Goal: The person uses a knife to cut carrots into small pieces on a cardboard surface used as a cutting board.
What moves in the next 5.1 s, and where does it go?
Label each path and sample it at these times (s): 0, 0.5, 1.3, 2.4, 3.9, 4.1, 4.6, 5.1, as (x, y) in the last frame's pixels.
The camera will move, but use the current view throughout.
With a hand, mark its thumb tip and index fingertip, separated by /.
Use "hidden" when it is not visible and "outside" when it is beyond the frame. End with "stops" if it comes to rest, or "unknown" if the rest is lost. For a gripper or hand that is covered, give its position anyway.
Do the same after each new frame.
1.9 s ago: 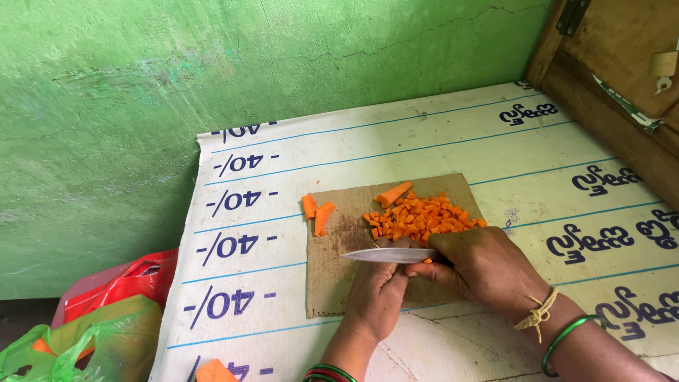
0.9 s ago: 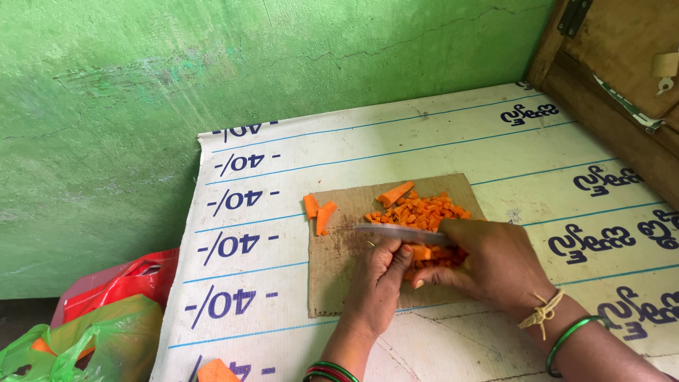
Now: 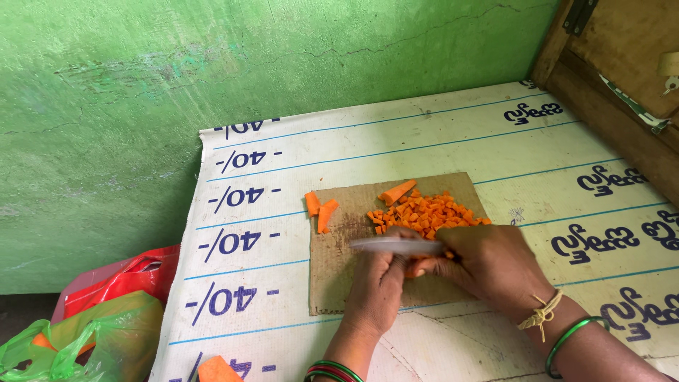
kitchen knife: (416, 247) (418, 236) (411, 250) (428, 221) (415, 258) (414, 259) (423, 239) (454, 191)
carrot strips: (416, 259) (422, 252) (424, 255) (413, 237) (430, 270) (432, 267) hidden hidden
left hand: (407, 246)/(421, 247) (413, 241)/(428, 241) (409, 253)/(424, 250) (409, 242)/(410, 233) (416, 269)/(423, 258) (417, 266)/(424, 255) (385, 229)/(377, 227) (470, 297)/(473, 288)
right hand: (418, 271)/(445, 252) (412, 280)/(451, 246) (418, 266)/(437, 253) (416, 269)/(448, 225) (417, 292)/(453, 264) (416, 290)/(449, 266) (418, 268)/(457, 247) (466, 206)/(483, 225)

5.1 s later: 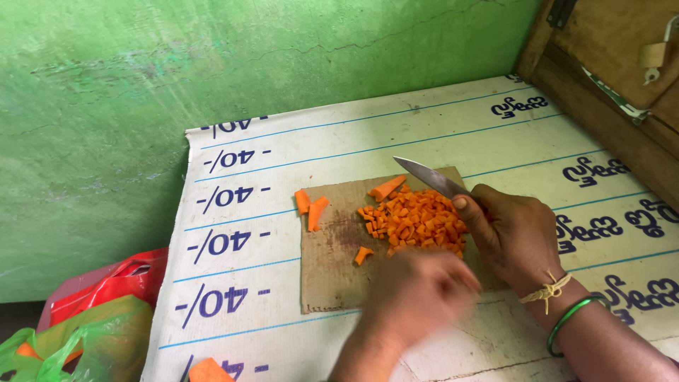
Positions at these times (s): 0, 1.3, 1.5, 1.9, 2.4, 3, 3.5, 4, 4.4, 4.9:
kitchen knife: (443, 185) (416, 233) (415, 233) (412, 235) (407, 233) (415, 233) (411, 241) (407, 239) (428, 205) (428, 200)
short carrot piece: (363, 255) (422, 244) (422, 244) (421, 245) (417, 243) (418, 245) (415, 249) (405, 238) (397, 228) (406, 232)
left hand: (461, 291)/(464, 281) (415, 244)/(421, 247) (415, 245)/(423, 245) (408, 248)/(416, 246) (398, 248)/(411, 241) (409, 240)/(413, 240) (405, 252)/(416, 247) (401, 246)/(408, 247) (390, 231)/(394, 226) (403, 243)/(400, 231)
right hand: (455, 199)/(473, 218) (411, 261)/(448, 243) (414, 259)/(447, 245) (413, 258)/(445, 248) (412, 254)/(436, 249) (409, 265)/(445, 244) (411, 260)/(440, 248) (411, 257)/(436, 248) (428, 228)/(455, 216) (427, 228)/(451, 211)

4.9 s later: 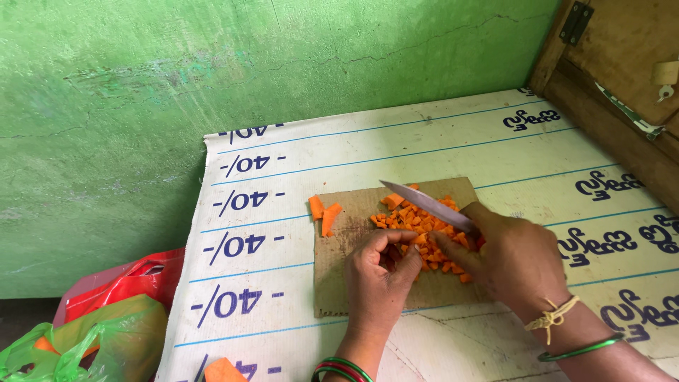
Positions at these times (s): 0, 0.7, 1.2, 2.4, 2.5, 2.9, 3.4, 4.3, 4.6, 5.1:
kitchen knife: (440, 210) (643, 328) (567, 298) (433, 267) (434, 265) (431, 265) (433, 217) (447, 193) (435, 212) (431, 228)
short carrot piece: (419, 241) (414, 243) (415, 249) (446, 278) (447, 276) (449, 272) hidden hidden hidden hidden
small carrot chunk: hidden hidden hidden hidden hidden hidden hidden (390, 252) (423, 231) (430, 242)
left hand: (416, 252)/(412, 240) (410, 255)/(411, 244) (414, 253)/(411, 246) (431, 273)/(437, 276) (431, 272)/(437, 275) (427, 265)/(433, 267) (408, 234)/(406, 227) (393, 257)/(382, 253) (420, 241)/(419, 229) (426, 246)/(431, 238)
right hand: (440, 238)/(463, 222) (667, 378)/(667, 359) (592, 340)/(618, 340) (430, 302)/(451, 269) (430, 302)/(451, 269) (434, 291)/(444, 267) (444, 233)/(466, 242) (469, 211)/(474, 222) (427, 253)/(465, 233) (424, 261)/(460, 241)

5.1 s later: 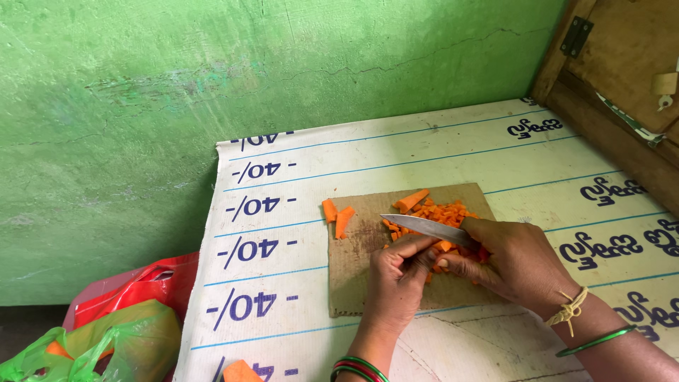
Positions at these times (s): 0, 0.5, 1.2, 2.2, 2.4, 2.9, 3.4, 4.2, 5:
kitchen knife: (443, 231) (441, 234) (439, 241) (428, 246) (426, 248) (427, 246) (459, 197) (437, 250) (441, 253)
small carrot chunk: (443, 245) (438, 244) (443, 255) (443, 257) (443, 259) (427, 244) (412, 229) (441, 260) (449, 267)
left hand: (439, 249)/(444, 241) (427, 243)/(436, 242) (430, 249)/(434, 252) (430, 250)/(433, 254) (430, 252)/(430, 249) (412, 236)/(418, 243) (407, 233)/(407, 221) (435, 254)/(436, 257) (438, 260)/(443, 262)
right hand: (437, 263)/(471, 245) (442, 259)/(468, 251) (433, 273)/(466, 252) (428, 269)/(444, 259) (428, 270)/(447, 257) (431, 262)/(456, 249) (471, 217)/(486, 220) (435, 268)/(465, 258) (431, 283)/(464, 254)

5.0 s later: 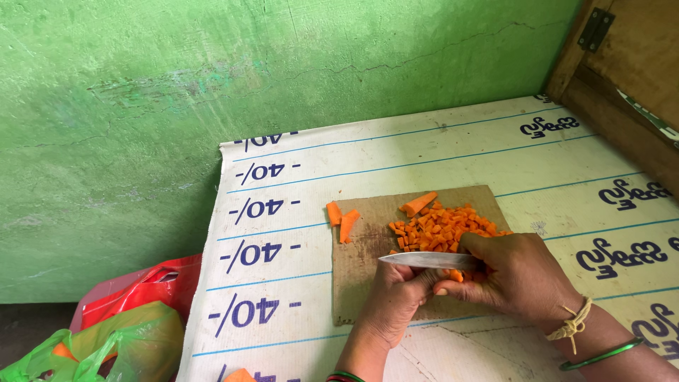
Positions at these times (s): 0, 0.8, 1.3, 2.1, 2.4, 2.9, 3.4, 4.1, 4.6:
kitchen knife: (446, 261) (443, 253) (446, 259) (449, 247) (446, 239) (443, 238) (442, 250) (444, 249) (447, 242)
small carrot chunk: (454, 275) (451, 263) (453, 273) (460, 264) stops
left hand: (442, 268)/(448, 269) (439, 268)/(445, 255) (441, 276)/(442, 257) (450, 273)/(458, 266) (453, 268)/(458, 266) (453, 266)/(457, 263) (448, 272)/(460, 269) (451, 270)/(457, 262) (448, 268)/(451, 261)
right hand: (435, 292)/(470, 262) (436, 288)/(470, 260) (437, 293)/(471, 267) (443, 282)/(466, 262) (443, 268)/(468, 270) (441, 268)/(462, 275) (439, 277)/(460, 276) (441, 281)/(470, 265) (442, 277)/(460, 265)

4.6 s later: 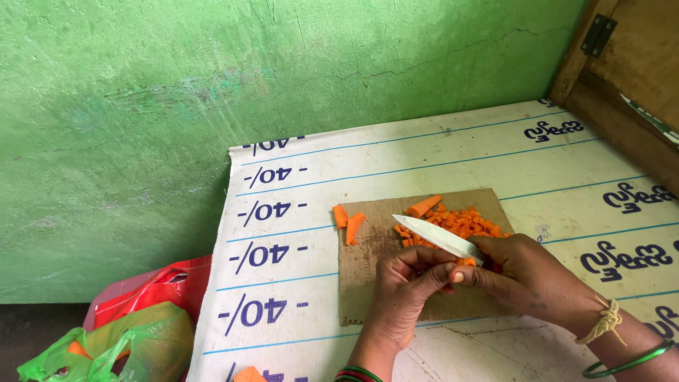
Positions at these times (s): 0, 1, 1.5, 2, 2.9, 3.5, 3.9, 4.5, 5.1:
kitchen knife: (452, 243) (458, 235) (449, 250) (445, 268) (436, 276) (464, 218) (565, 167) (500, 141) (493, 179)
small carrot chunk: (466, 262) (444, 252) (461, 267) (463, 279) (463, 274) hidden hidden hidden hidden
left hand: (453, 268)/(455, 261) (437, 256)/(441, 245) (451, 271)/(456, 266) (444, 278)/(449, 268) (444, 274)/(450, 271) (394, 250)/(397, 235) (404, 256)/(401, 232) (390, 253)/(393, 235) (388, 247)/(393, 240)
right hand: (447, 278)/(464, 266) (447, 279)/(484, 254) (445, 283)/(478, 270) (442, 301)/(463, 276) (445, 293)/(464, 279) (475, 235)/(489, 236) (549, 194)/(566, 182) (515, 161)/(509, 144) (491, 206)/(503, 200)

